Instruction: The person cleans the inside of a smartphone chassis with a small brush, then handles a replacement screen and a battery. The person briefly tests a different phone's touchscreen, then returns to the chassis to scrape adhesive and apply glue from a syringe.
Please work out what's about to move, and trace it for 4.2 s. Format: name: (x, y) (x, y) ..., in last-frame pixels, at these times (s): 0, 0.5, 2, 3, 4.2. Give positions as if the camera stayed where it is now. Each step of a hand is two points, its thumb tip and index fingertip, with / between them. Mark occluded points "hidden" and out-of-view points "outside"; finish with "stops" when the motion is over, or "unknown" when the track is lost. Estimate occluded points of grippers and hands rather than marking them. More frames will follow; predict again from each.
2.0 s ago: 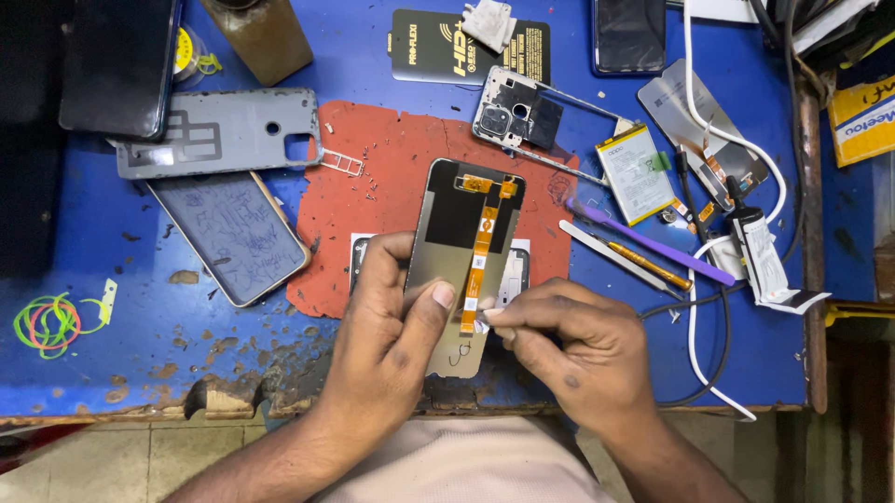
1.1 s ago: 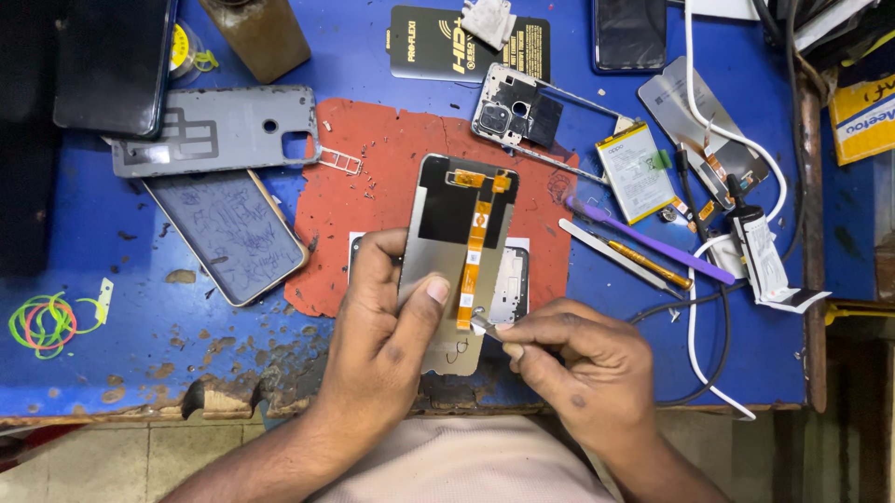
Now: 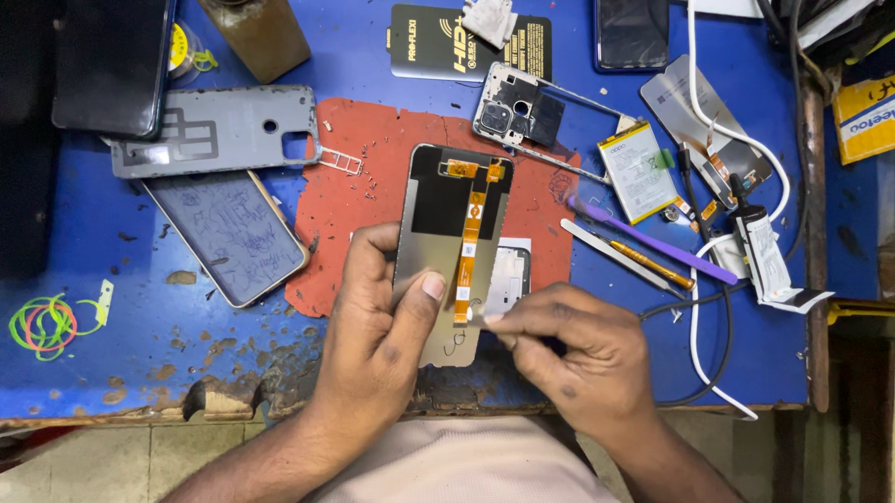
replacement phone screen with orange flex cable: (450, 254) (408, 221) (441, 251) (461, 256) (524, 269)
small metal cutter blade: (484, 320) (571, 273) (572, 271) (586, 272) (586, 272)
left hand: (434, 281)/(427, 247) (401, 247)/(391, 206) (421, 274)/(419, 233) (438, 281)/(444, 235) (427, 298)/(431, 242)
right hand: (518, 340)/(499, 322) (605, 283)/(604, 269) (563, 300)/(565, 281) (672, 248)/(699, 221) (563, 315)/(612, 220)

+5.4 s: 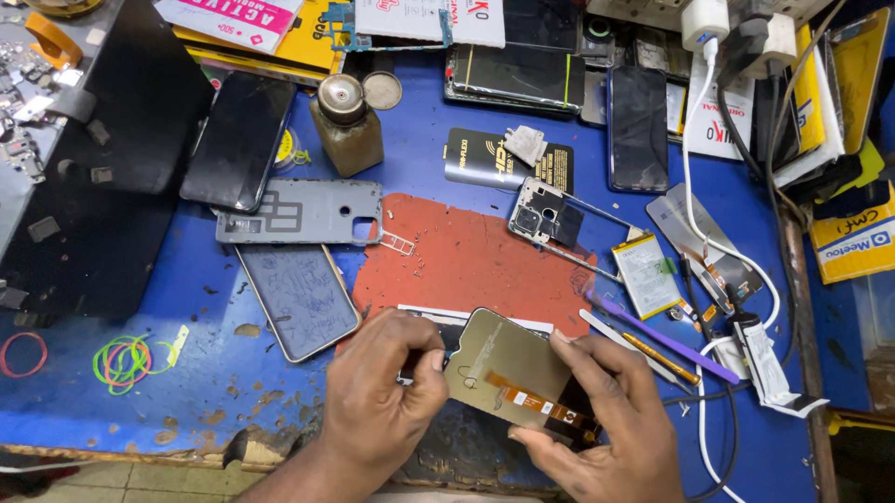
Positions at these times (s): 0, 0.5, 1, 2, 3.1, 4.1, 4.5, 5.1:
replacement phone screen with orange flex cable: (526, 377) (535, 373) (724, 290) (568, 217) (550, 218) stops
black and yellow glue tube: (762, 363) (762, 363) (762, 363) (762, 363) (792, 384) (524, 436) (562, 365) (479, 363)
small black glue cap: hidden hidden hidden hidden hidden (447, 424) (328, 389) hidden
left hand: (437, 351)/(429, 347) (335, 308)/(328, 304) (232, 294)/(249, 280) (220, 333)/(252, 304) (326, 356)/(327, 335) (449, 458)/(449, 392) (336, 379)/(330, 373) (426, 418)/(436, 379)
right hand: (515, 434)/(559, 339) (526, 431)/(569, 332) (809, 323)/(690, 273) (567, 266)/(586, 213) (774, 411)/(816, 371) (513, 455)/(517, 408) (556, 376)/(567, 348) (475, 367)/(484, 337)

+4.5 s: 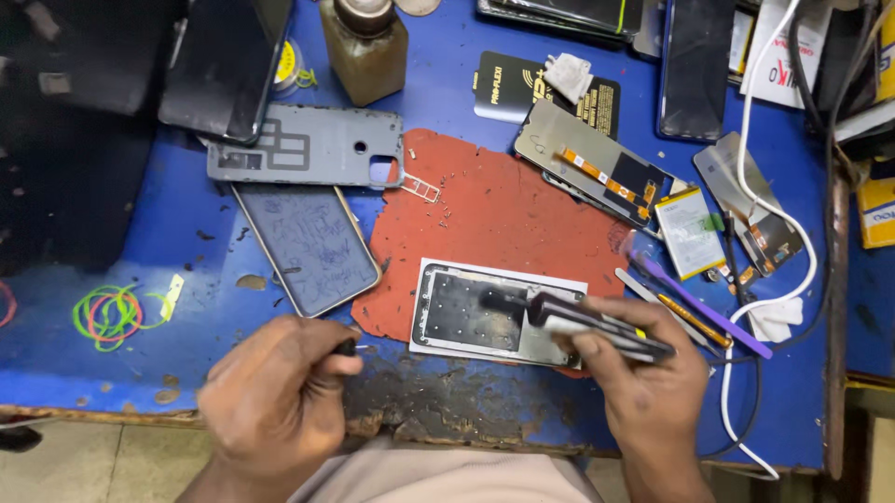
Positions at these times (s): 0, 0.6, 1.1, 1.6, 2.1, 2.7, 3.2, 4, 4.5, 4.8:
black and yellow glue tube: (590, 324) (507, 321) (503, 321) (505, 324) (503, 322) (508, 326) (513, 327) (517, 327) stops
left hand: (352, 335)/(347, 329) (449, 377)/(459, 337) (450, 373)/(458, 344) (450, 372)/(458, 343) (448, 368)/(456, 342) (442, 371)/(457, 336) (442, 368)/(456, 340) (441, 369)/(455, 339) stops
right hand: (582, 335)/(595, 306) (500, 324)/(514, 294) (497, 324)/(510, 292) (495, 328)/(507, 293) (504, 327)/(511, 296) (510, 331)/(518, 300) (512, 335)/(523, 302) (515, 335)/(527, 299) (519, 334)/(529, 303) (522, 337)/(535, 304)

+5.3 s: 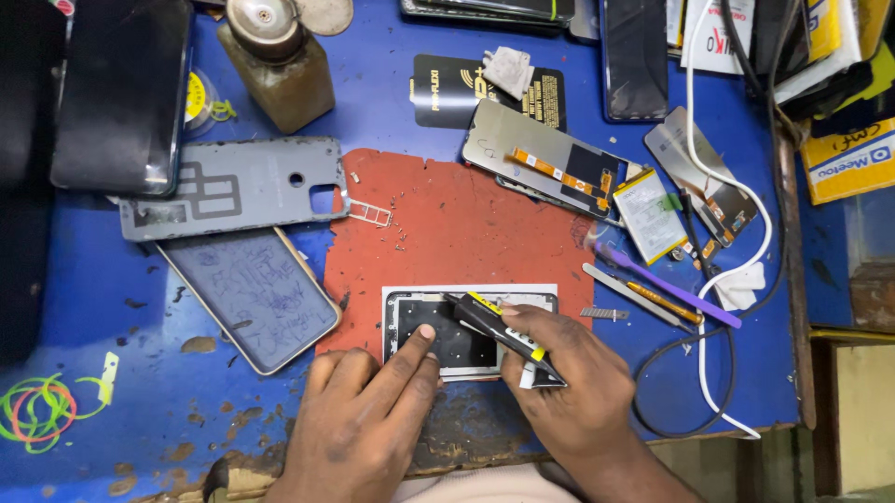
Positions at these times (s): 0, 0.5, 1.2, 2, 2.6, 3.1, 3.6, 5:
black and yellow glue tube: (508, 337) (517, 337) (536, 338) (540, 340) (549, 341) (566, 342) (578, 343) (615, 348)
right hand: (511, 344)/(518, 311) (520, 343)/(526, 312) (536, 342)/(543, 315) (539, 341)/(551, 316) (550, 343)/(561, 316) (560, 341)/(576, 318) (570, 340)/(589, 321) (613, 346)/(629, 325)

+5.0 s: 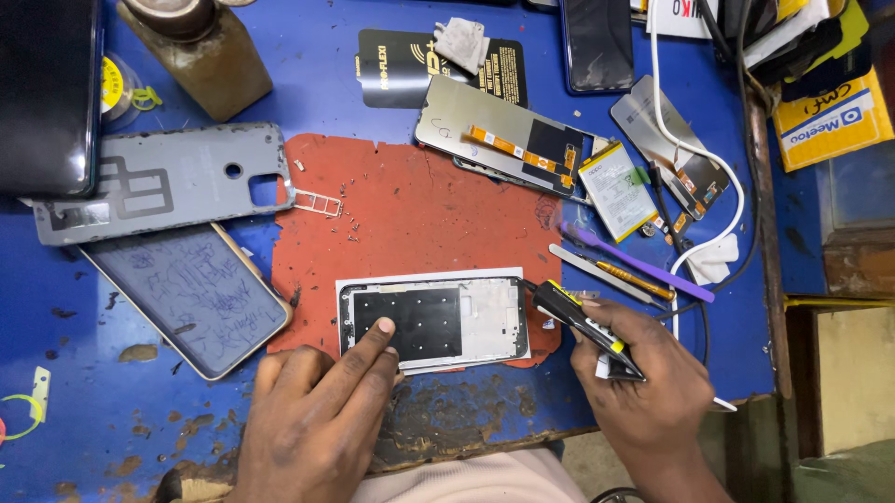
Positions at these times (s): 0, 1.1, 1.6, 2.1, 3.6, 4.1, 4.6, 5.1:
black and yellow glue tube: (587, 328) (435, 316) (440, 319) (437, 328) (445, 345) (446, 350) (444, 357) (443, 361)
left hand: (392, 385)/(388, 357) (358, 393)/(343, 364) (362, 389)/(345, 365) (360, 388)/(344, 363) (359, 389)/(345, 364) (359, 389)/(345, 362) (356, 388)/(345, 362) (335, 395)/(323, 365)
right hand: (586, 327)/(600, 305) (436, 324)/(433, 287) (443, 326)/(438, 289) (436, 336)/(433, 300) (445, 349)/(436, 315) (447, 361)/(436, 325) (446, 363)/(437, 330) (446, 365)/(434, 335)

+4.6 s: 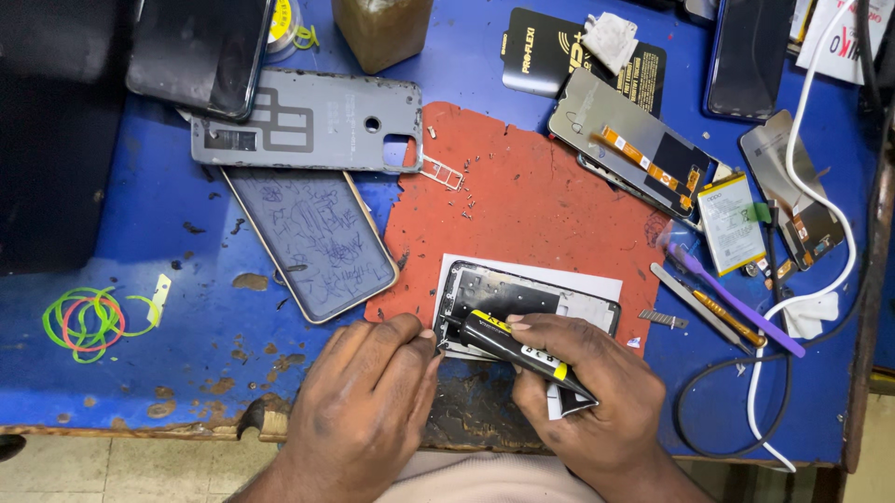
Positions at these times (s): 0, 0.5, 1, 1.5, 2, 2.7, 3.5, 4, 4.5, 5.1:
black and yellow glue tube: (529, 355) (527, 358) (520, 370) (517, 379) (521, 379) (545, 371) (587, 377) (610, 384) (631, 390) (653, 400)
left hand: (434, 366)/(432, 339) (429, 370)/(424, 338) (445, 357)/(440, 336) (444, 353)/(438, 333) (445, 355)/(451, 322) (451, 361)/(459, 312) (467, 369)/(463, 336) (450, 373)/(455, 350) stops
right hand: (526, 361)/(530, 326) (525, 363)/(526, 331) (522, 379)/(518, 342) (514, 390)/(514, 351) (520, 395)/(515, 355) (543, 388)/(537, 344) (581, 397)/(577, 353) (608, 408)/(605, 360) (630, 413)/(624, 366) (655, 433)/(643, 381)

